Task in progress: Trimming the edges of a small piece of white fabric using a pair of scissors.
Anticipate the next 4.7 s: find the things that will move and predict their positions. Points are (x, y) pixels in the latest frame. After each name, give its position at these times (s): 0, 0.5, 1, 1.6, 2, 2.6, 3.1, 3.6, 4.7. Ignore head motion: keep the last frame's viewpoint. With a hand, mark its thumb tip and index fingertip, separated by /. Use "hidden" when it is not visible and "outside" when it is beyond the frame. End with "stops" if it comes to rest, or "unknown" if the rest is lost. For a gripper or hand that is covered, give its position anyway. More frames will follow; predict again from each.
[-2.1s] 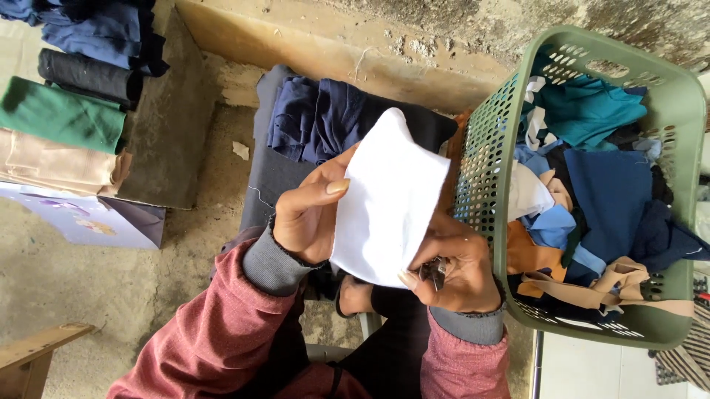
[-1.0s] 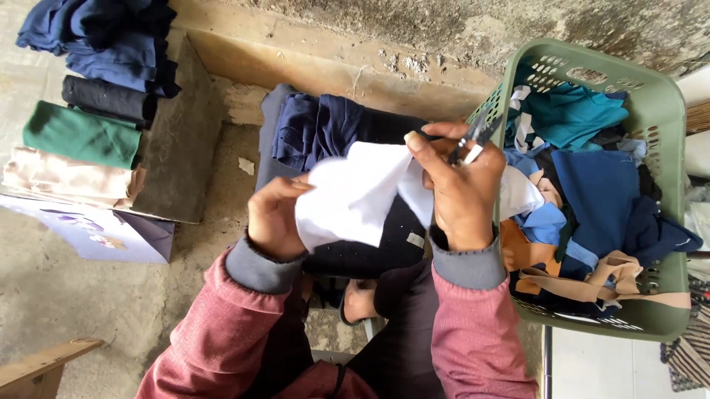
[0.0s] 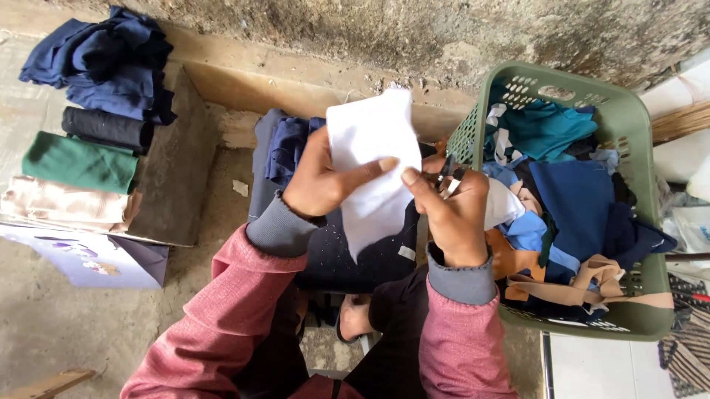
white fabric piece: (374, 166) (360, 161) (369, 172) (376, 165) (376, 174) (389, 203) (392, 204) (372, 220) (406, 178)
small black and silver scissors: (448, 177) (429, 175) (442, 176) (430, 173) (434, 159) (426, 158) (438, 158) (421, 164) (481, 162)
left hand: (394, 168)/(382, 139) (384, 162)/(372, 160) (379, 153)/(366, 143) (387, 193)/(379, 153) (397, 211)/(389, 149) (392, 228)/(392, 169) (382, 231)/(382, 174) (383, 197)/(391, 189) (374, 195)/(371, 175)
right hand: (409, 172)/(412, 174) (386, 173)/(400, 159) (410, 170)/(404, 166) (401, 161)/(399, 166) (399, 160)/(401, 156) (406, 166)/(402, 180) (393, 158)/(396, 172) (397, 166)/(397, 183) (452, 145)/(446, 150)

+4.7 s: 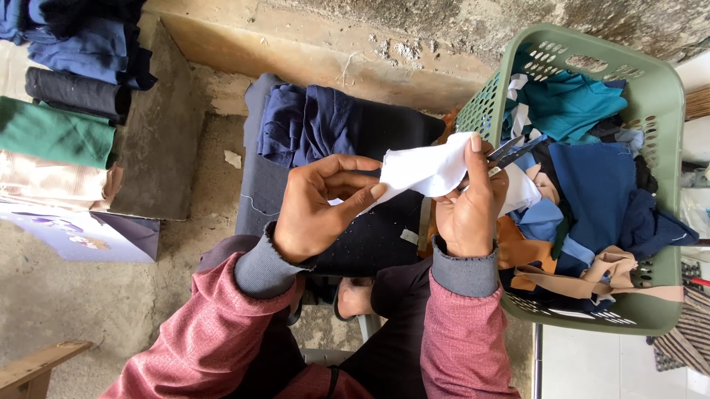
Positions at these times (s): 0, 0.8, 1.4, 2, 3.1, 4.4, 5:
white fabric piece: (419, 172) (424, 174) (427, 170) (431, 169) (393, 183) (339, 151) (334, 146)
small black and silver scissors: (510, 155) (521, 155) (521, 156) (523, 155) (482, 162) (447, 177) (438, 181)
left hand: (382, 193)/(379, 167) (385, 205)/(386, 191) (371, 196)/(375, 195) (370, 195)/(373, 195) (348, 181)/(364, 182) (351, 144)/(314, 99) (344, 141)/(305, 99)
right hand: (477, 134)/(468, 138) (496, 127)/(482, 137) (498, 128)/(486, 147) (497, 129)/(491, 148) (453, 153)/(441, 154) (412, 169)/(406, 182) (398, 177)/(393, 174)

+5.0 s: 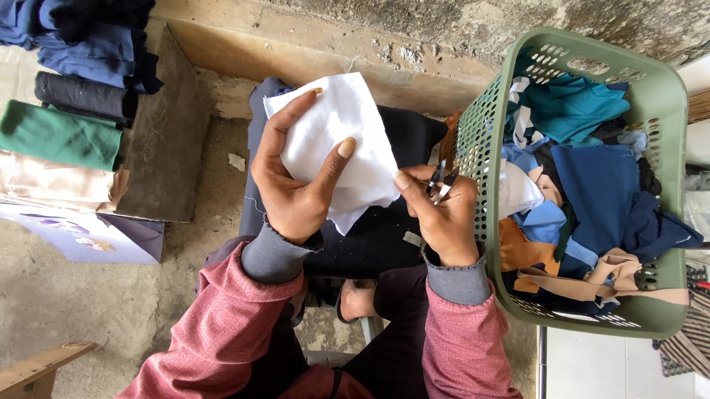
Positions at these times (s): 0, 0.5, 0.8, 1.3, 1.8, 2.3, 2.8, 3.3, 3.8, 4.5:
white fabric piece: (338, 146) (380, 168) (390, 179) (386, 186) (373, 222) (372, 225) (373, 226) (373, 223) (338, 182) (357, 182)
small black and silver scissors: (440, 182) (453, 182) (472, 182) (474, 182) (396, 173) (386, 182) (387, 182) (397, 164) (397, 186) hidden
left hand: (348, 142)/(311, 101) (389, 188)/(377, 128) (397, 194)/(341, 102) (360, 152)/(380, 166) (366, 175)/(373, 206) (366, 177)/(372, 211) (366, 176)/(375, 208) (366, 171)/(372, 205) (305, 130)/(309, 160) (322, 118)/(347, 146)
right hand: (401, 178)/(396, 175) (421, 177)/(424, 168) (437, 170)/(436, 179) (446, 171)/(430, 169) (411, 177)/(390, 160) (398, 183)/(383, 166) (398, 181)/(385, 169) (409, 176)/(396, 158) (395, 184)/(401, 177) (385, 211)/(386, 208)

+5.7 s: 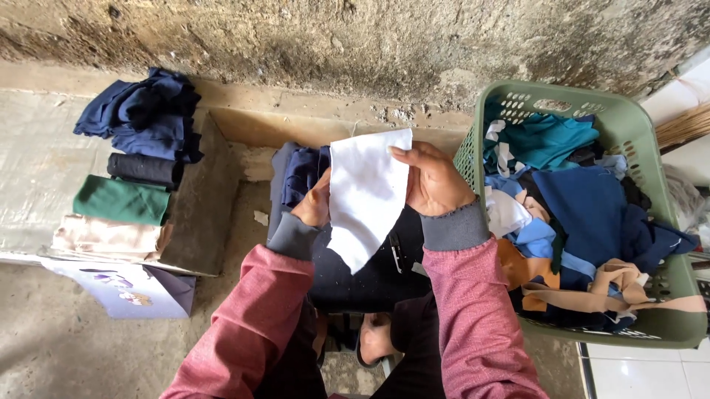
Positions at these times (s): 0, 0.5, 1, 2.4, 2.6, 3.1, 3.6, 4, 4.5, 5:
white fabric piece: (366, 194) (372, 201) (375, 206) (374, 211) (366, 196) (364, 179) (380, 196) (376, 195) (368, 185) (379, 191)
left hand: (332, 198)/(365, 153) (377, 218)/(383, 198) (378, 211)/(376, 208) (360, 184)/(355, 175) (356, 169)/(356, 168) (345, 151)/(340, 146) (369, 200)/(361, 176) (359, 187)/(357, 179) (351, 155)/(357, 165) (343, 171)/(368, 177)
right hand: (398, 153)/(379, 147) (393, 145)/(380, 144) (401, 142)/(387, 164) (385, 176)/(382, 182) (384, 169)/(382, 174) (366, 189)/(370, 194) (389, 180)/(405, 165) (387, 169)/(387, 160) (371, 202)/(367, 184) (386, 183)/(378, 171)

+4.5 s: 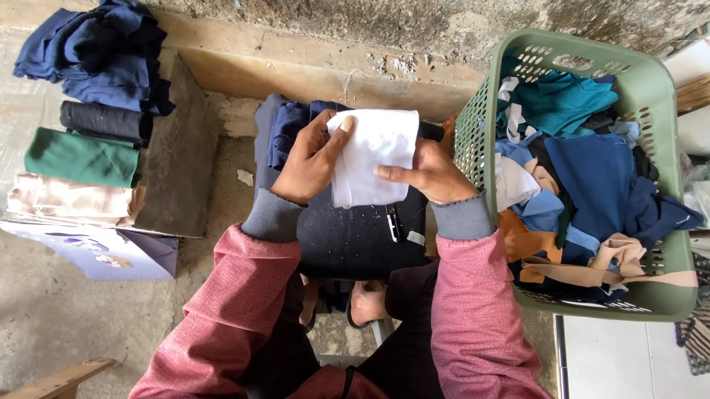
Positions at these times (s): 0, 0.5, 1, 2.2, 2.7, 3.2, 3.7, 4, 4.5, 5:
white fabric piece: (373, 155) (385, 163) (370, 150) (410, 145) stops
curved white fabric scrap: (514, 181) (514, 181) (514, 181) (514, 181) (513, 178) (511, 175) (571, 154) (630, 128) (496, 120) (416, 143)
left hand: (355, 119)/(361, 130) (348, 141)/(376, 148) (360, 138)/(347, 102) (386, 133)/(370, 118) (390, 146)/(374, 129) (401, 159)/(386, 145) (403, 173)/(391, 157) (430, 179)/(420, 163) (459, 162)/(454, 166) (368, 123)/(368, 132)
right hand: (376, 175)/(371, 153) (393, 153)/(384, 138) (420, 148)/(387, 128) (420, 138)/(440, 140) (481, 100)/(480, 107) (508, 186)/(515, 181) (567, 162)/(567, 161) (600, 141)/(591, 143) (486, 122)/(468, 136) (429, 146)/(427, 153)

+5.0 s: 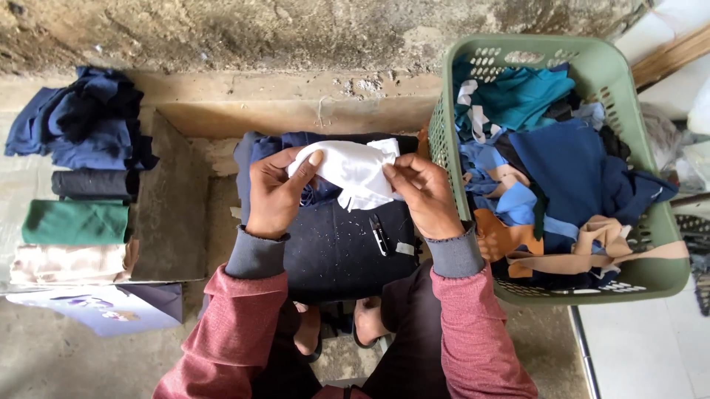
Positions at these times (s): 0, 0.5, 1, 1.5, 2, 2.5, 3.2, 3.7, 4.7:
curved white fabric scrap: (355, 171) (312, 185) (330, 204) (299, 205) (308, 209) (307, 207) (305, 200) (301, 198) (238, 170)
left hand: (319, 155)/(322, 163) (271, 146)/(270, 197) (330, 227)/(324, 170) (311, 179)/(324, 176) (320, 192)/(325, 190) (310, 183)/(308, 191) (311, 187)/(318, 188) (312, 191)/(321, 195) (244, 149)/(257, 151)
right hand: (384, 165)/(384, 172) (372, 169)/(370, 180) (346, 180)/(344, 186) (327, 211)/(333, 196) (341, 188)/(344, 198) (354, 182)/(350, 191) (356, 180)/(359, 161) (319, 209)/(316, 193) (346, 196)/(334, 191)

